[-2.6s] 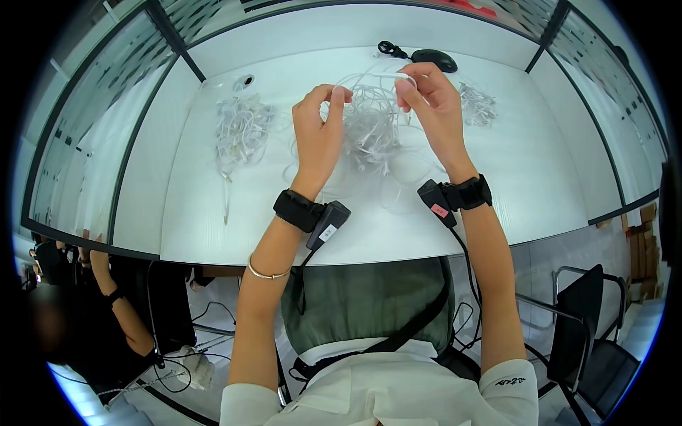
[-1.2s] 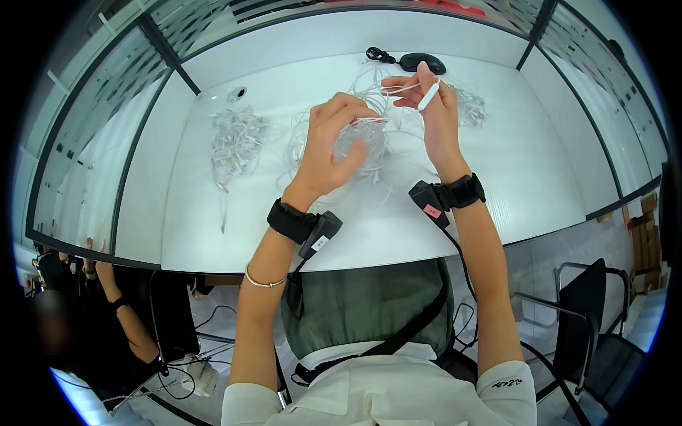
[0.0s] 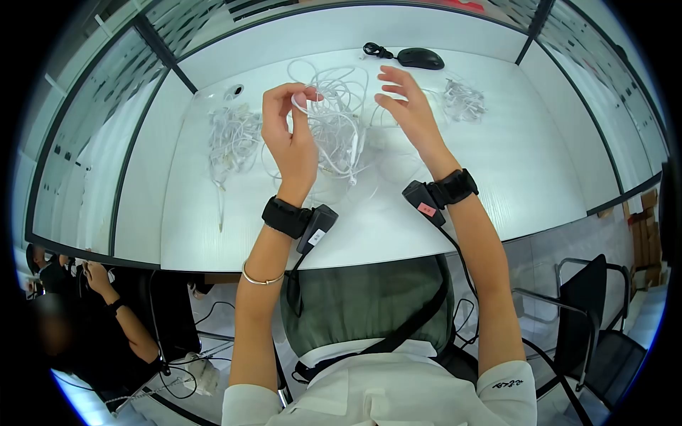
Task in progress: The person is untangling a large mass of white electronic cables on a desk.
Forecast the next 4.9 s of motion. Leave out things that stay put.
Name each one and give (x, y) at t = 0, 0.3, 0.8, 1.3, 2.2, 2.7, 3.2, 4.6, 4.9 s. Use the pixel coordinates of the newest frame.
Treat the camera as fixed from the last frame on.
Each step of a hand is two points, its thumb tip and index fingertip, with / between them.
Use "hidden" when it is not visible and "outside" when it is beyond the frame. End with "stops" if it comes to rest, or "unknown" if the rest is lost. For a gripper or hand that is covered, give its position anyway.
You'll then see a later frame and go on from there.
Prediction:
large tangle of white cables: (334, 126) (330, 134) (315, 135) (329, 133) (362, 148) (339, 141) (351, 142) (351, 153) (363, 127)
left hand: (303, 94)/(303, 87) (294, 97)/(299, 91) (246, 99)/(254, 93) (285, 86)/(294, 88) (388, 128)/(390, 113) (323, 103)/(318, 90) (334, 104)/(331, 101) (352, 108)/(354, 86) (351, 130)/(355, 92)
right hand: (376, 97)/(381, 72) (378, 91)/(370, 97) (472, 68)/(455, 70) (531, 92)/(514, 87) (517, 75)/(494, 74) (478, 71)/(466, 74) (413, 105)/(414, 105) (355, 113)/(345, 119) (390, 77)/(373, 86)

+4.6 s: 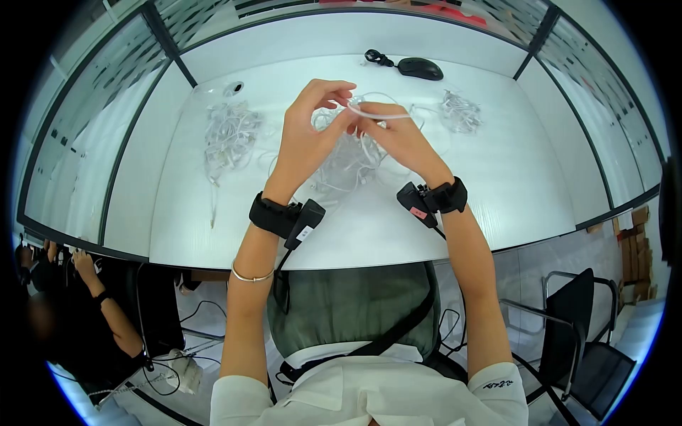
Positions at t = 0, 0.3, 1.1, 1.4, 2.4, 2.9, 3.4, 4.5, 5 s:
large tangle of white cables: (347, 154) (360, 131) (355, 147) (354, 148) (352, 154) (352, 154) (344, 143) (340, 145) (351, 151)
left hand: (351, 110)/(355, 89) (348, 133)/(355, 96) (353, 132)/(355, 123) (343, 124)/(346, 118) (336, 111)/(345, 119) (350, 128)/(352, 130) (305, 101)/(315, 91) (294, 97)/(296, 108) (333, 105)/(334, 103)
right hand: (354, 116)/(343, 121) (390, 83)/(373, 91) (390, 86)/(370, 102) (386, 89)/(368, 104) (362, 110)/(363, 124) (369, 101)/(368, 124) (362, 111)/(384, 133) (385, 95)/(385, 122) (381, 96)/(381, 129)

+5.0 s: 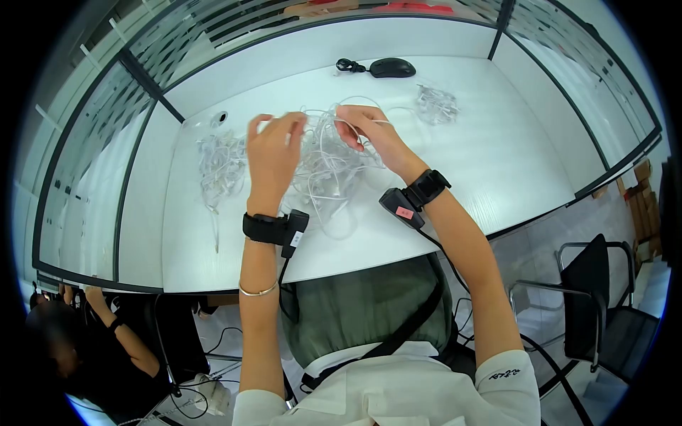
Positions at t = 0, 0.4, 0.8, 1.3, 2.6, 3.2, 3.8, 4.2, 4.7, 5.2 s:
left hand: (302, 122)/(302, 120) (237, 138)/(244, 129) (218, 140)/(227, 146) (196, 151)/(193, 147) (303, 136)/(315, 129) (320, 142)/(318, 131) (317, 135)/(314, 130) (316, 135)/(319, 128) (318, 141)/(323, 135) (292, 128)/(295, 125)
right hand: (341, 106)/(348, 136) (342, 107)/(352, 135) (346, 104)/(377, 133) (341, 181)/(344, 180) (322, 134)/(323, 138) (326, 129)/(326, 133) (334, 120)/(327, 113) (333, 129)/(324, 124) (337, 124)/(314, 115) (324, 146)/(319, 145)

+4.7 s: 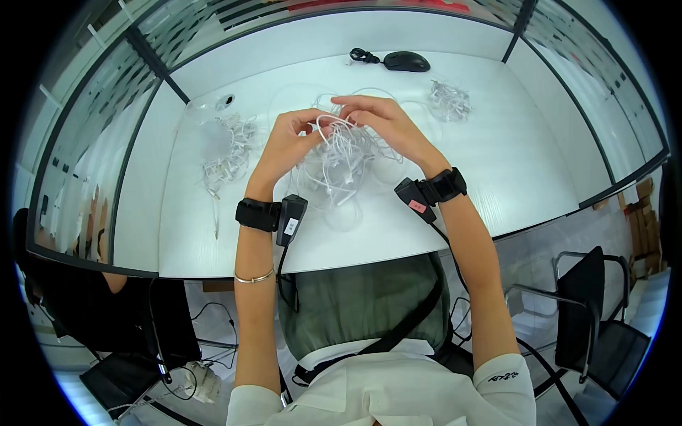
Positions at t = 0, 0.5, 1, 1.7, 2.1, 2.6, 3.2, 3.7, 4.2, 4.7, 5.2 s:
large tangle of white cables: (341, 154) (325, 150) (328, 147) (338, 141) (328, 137) (318, 134) (324, 129) (326, 137) (333, 127) (335, 132) (332, 136)
left hand: (334, 130)/(339, 125) (305, 115)/(308, 112) (313, 123)/(315, 120) (316, 125)/(322, 122) (313, 121)/(321, 118) (301, 111)/(308, 106) (302, 111)/(305, 103) (305, 110)/(308, 104) (310, 107)/(302, 102) (311, 110)/(313, 117) (316, 111)/(319, 119)
right hand: (355, 115)/(331, 103) (340, 136)/(335, 134) (341, 128)/(349, 125) (359, 108)/(367, 100) (340, 131)/(346, 121) (343, 120)/(349, 120) (358, 94)/(353, 112) (356, 121)/(350, 129) (412, 68)/(408, 83) (373, 101)/(376, 95) (339, 135)/(347, 133)

